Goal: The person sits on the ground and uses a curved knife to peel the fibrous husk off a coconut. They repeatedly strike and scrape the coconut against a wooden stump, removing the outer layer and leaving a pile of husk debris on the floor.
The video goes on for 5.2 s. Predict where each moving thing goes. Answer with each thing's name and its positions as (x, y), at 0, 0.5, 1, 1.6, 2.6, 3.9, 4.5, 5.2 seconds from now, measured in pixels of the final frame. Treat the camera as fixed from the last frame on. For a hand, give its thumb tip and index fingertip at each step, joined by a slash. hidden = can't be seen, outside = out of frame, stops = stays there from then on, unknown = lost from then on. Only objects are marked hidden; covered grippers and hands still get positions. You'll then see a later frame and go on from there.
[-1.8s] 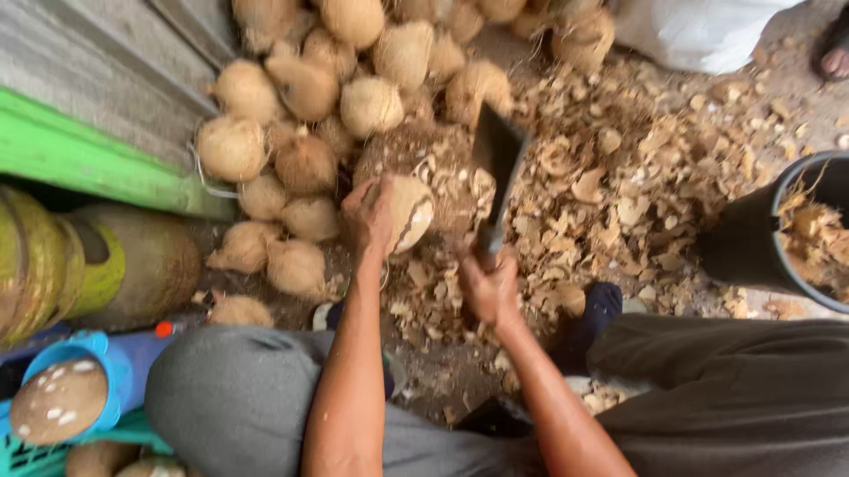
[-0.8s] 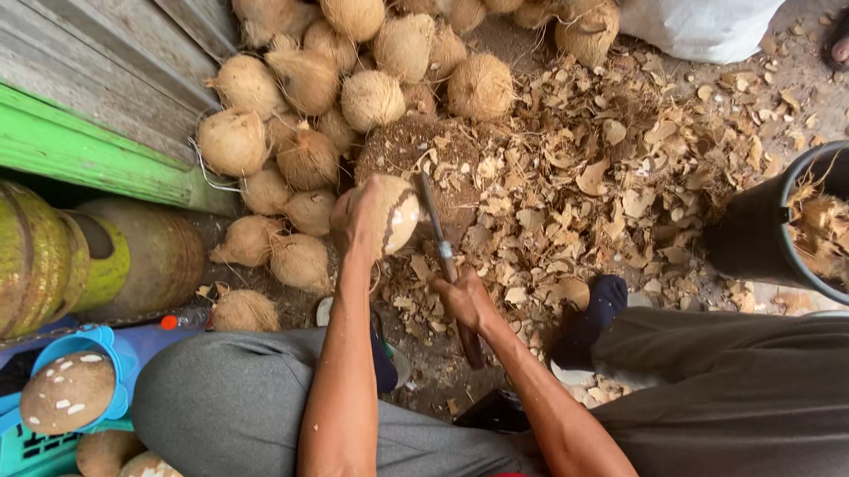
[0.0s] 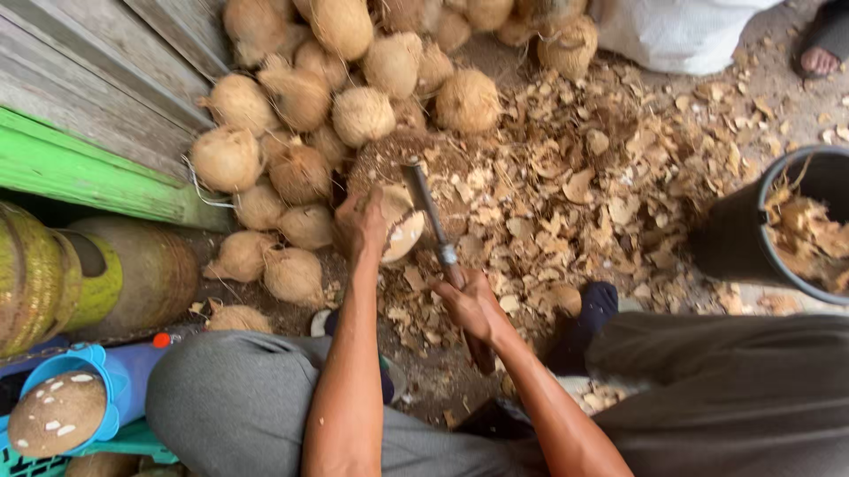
left hand: (373, 186)/(375, 202) (372, 200)/(374, 218) (370, 195)/(375, 210) (382, 206)/(365, 205) (378, 201)/(381, 204) (373, 196)/(367, 209) (365, 202)/(365, 211) (365, 211)/(356, 217)
right hand: (431, 282)/(453, 295) (437, 280)/(447, 287) (435, 278)/(439, 289) (435, 278)/(445, 276) (432, 276)/(443, 299) (430, 273)/(435, 288) (426, 279)/(437, 297) (439, 297)/(447, 301)

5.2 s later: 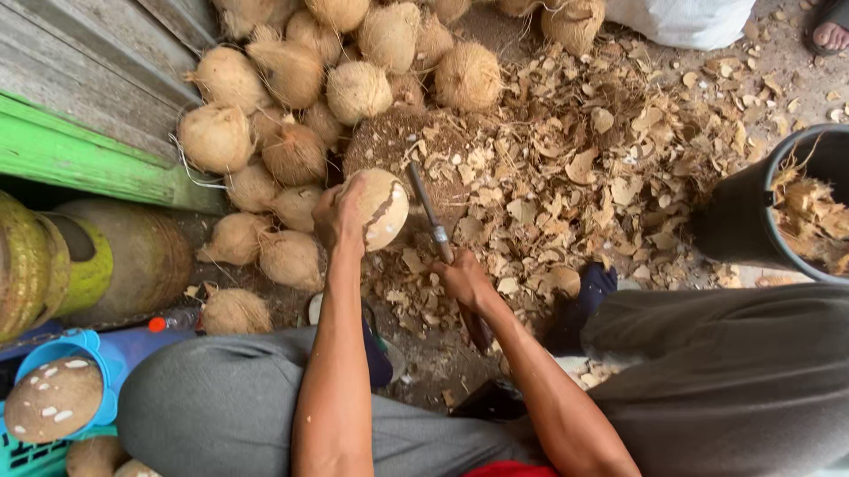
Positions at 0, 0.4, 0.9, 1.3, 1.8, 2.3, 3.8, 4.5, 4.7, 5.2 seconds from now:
partly shelled coconut: (371, 209) (388, 200) (381, 203) (382, 209) (385, 202) (372, 216) (393, 205) stops
wooden-handled knife: (443, 245) (450, 244) (470, 223) (453, 233) (447, 230) (442, 238) (443, 244) (456, 242) (479, 219) (471, 224)
left hand: (358, 188)/(349, 194) (375, 172)/(370, 171) (368, 169)/(364, 173) (367, 161)/(362, 166) (370, 173)/(364, 178) (343, 188)/(349, 189) (387, 171)/(375, 178) (403, 196)/(371, 177) (383, 174)/(372, 174) (378, 177)/(372, 183)
right hand: (435, 276)/(443, 281) (430, 262)/(439, 271) (451, 241)/(462, 259) (432, 251)/(440, 268) (430, 256)/(434, 269) (429, 263)/(439, 269) (422, 262)/(428, 272) (438, 259)/(442, 256) (461, 243)/(472, 259) (448, 247)/(443, 250)

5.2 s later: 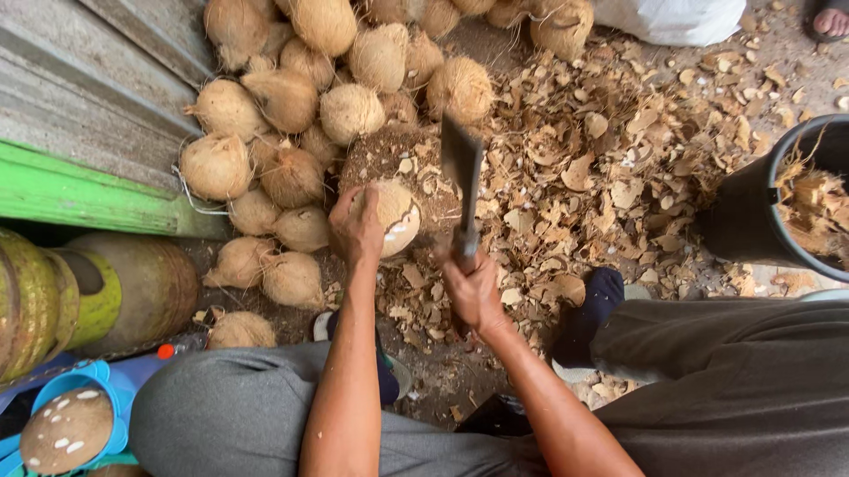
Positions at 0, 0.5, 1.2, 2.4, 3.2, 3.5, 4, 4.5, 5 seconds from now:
wooden-handled knife: (467, 231) (445, 241) (445, 262) (443, 253) (463, 230) (434, 245) (440, 239) (449, 230) (448, 257)
left hand: (373, 188)/(368, 194) (360, 185)/(357, 191) (353, 180)/(359, 190) (347, 178)/(349, 190) (359, 180)/(361, 191) (356, 177)/(358, 187) (356, 188)/(355, 194) (361, 186)/(356, 195) (366, 191)/(359, 196)
right hand: (444, 254)/(440, 257) (436, 260)/(440, 277) (430, 268)/(437, 278) (430, 282)/(443, 290) (436, 264)/(450, 284) (420, 262)/(440, 280) (430, 259)/(442, 277) (433, 261)/(444, 277) (433, 279)/(438, 279)

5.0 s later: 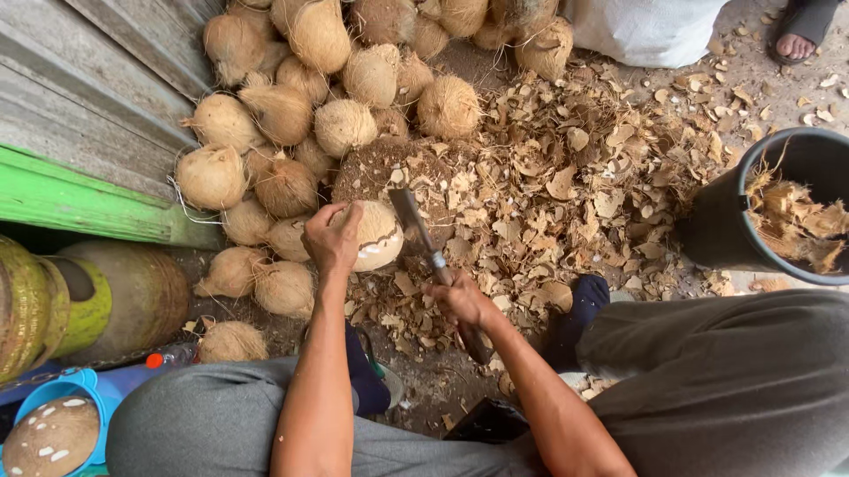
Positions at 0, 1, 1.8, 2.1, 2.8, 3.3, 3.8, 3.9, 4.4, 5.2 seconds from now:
partly shelled coconut: (367, 235) (375, 230) (377, 218) (371, 223) (374, 218) (374, 224) stops
wooden-handled knife: (439, 265) (448, 253) (438, 240) (426, 258) (440, 249) (445, 256) (428, 267) (433, 265) (441, 256) (439, 250)
left hand: (359, 202)/(352, 207) (358, 190)/(359, 209) (359, 192)/(358, 209) (360, 194)/(349, 203) (370, 189)/(350, 190) (354, 199)/(345, 194) (354, 215)/(347, 218) (349, 211)/(345, 213) (346, 212)/(346, 212) (346, 218)/(342, 219)
right hand: (425, 287)/(430, 286) (430, 272)/(449, 289) (422, 270)/(432, 287) (416, 280)/(429, 297) (423, 272)/(425, 268) (432, 272)/(432, 280) (425, 286)/(431, 296) stops

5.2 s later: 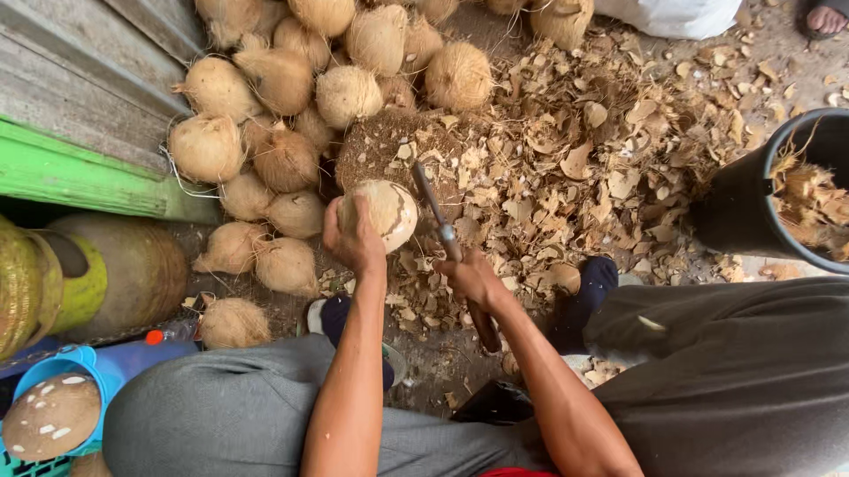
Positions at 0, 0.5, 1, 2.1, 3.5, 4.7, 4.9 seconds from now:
wooden-handled knife: (450, 242) (443, 256) (439, 243) (448, 244) (454, 239) (454, 224) (437, 247)
left hand: (354, 207)/(349, 207) (355, 195)/(353, 195) (335, 202)/(342, 203) (351, 178)/(353, 192) (352, 172)/(354, 179) (352, 176)/(364, 199) (358, 176)/(366, 202)
right hand: (435, 278)/(442, 287) (434, 266)/(448, 275) (421, 264)/(439, 282) (440, 268)/(443, 267) (434, 261)/(443, 275) (438, 257)/(455, 277) (425, 265)/(431, 285)

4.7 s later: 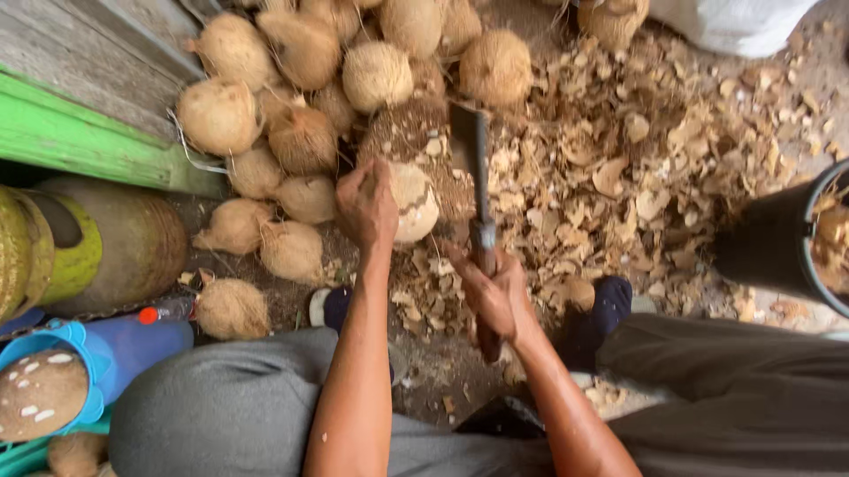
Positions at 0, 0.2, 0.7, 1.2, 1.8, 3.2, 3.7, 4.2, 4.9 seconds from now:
partly shelled coconut: (401, 203) (403, 202) (396, 205) (392, 216) (390, 209) (392, 207) (383, 212) (392, 212) (395, 212)
wooden-handled knife: (483, 228) (460, 249) (457, 252) (463, 246) (472, 242) (478, 227) (457, 256) (464, 239) (454, 252)
left hand: (376, 162)/(385, 188) (383, 164)/(387, 191) (373, 161)/(375, 165) (365, 182)/(367, 181) (370, 165)/(376, 190) (369, 169)/(376, 177) (356, 169)/(365, 172) (375, 180)/(356, 180) (383, 186)/(365, 182)
right hand: (462, 261)/(477, 284) (445, 267)/(449, 288) (439, 271)/(453, 280) (445, 272)/(453, 281) (447, 269)/(465, 291) (447, 256)/(457, 280) (439, 264)/(447, 272) (452, 259)/(467, 272) (442, 268)/(449, 260)

